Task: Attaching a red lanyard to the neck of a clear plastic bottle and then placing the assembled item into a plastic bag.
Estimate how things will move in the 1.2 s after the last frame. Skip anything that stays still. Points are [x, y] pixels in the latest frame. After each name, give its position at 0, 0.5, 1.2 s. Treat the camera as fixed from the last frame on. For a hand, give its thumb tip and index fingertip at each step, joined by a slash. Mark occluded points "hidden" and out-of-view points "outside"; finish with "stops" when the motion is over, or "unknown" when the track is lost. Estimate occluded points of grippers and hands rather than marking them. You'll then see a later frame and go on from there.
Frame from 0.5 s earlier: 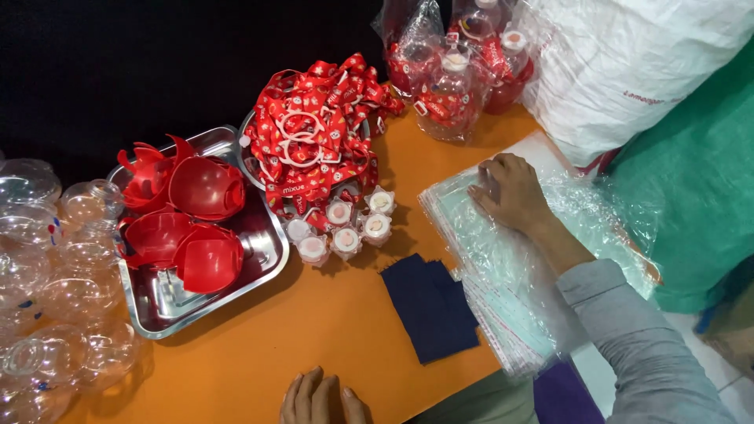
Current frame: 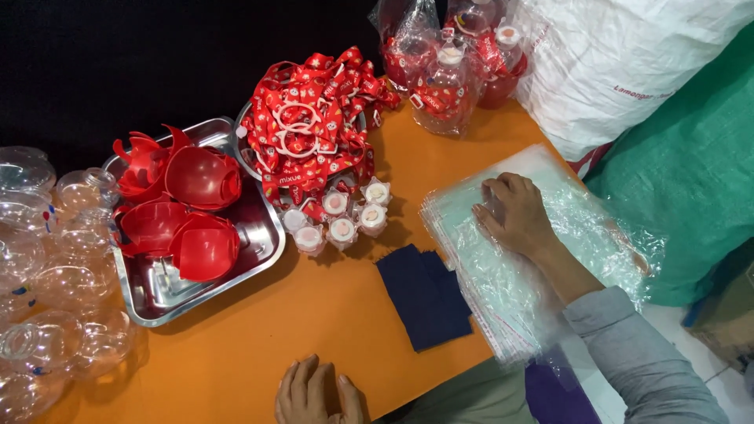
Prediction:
clear plastic bag: [536, 261] [536, 268] [523, 270]
left hand: [340, 374]/[328, 366] [340, 376]/[328, 366] [341, 391]/[329, 379]
right hand: [477, 207]/[484, 187] [477, 214]/[485, 198] [454, 207]/[470, 193]

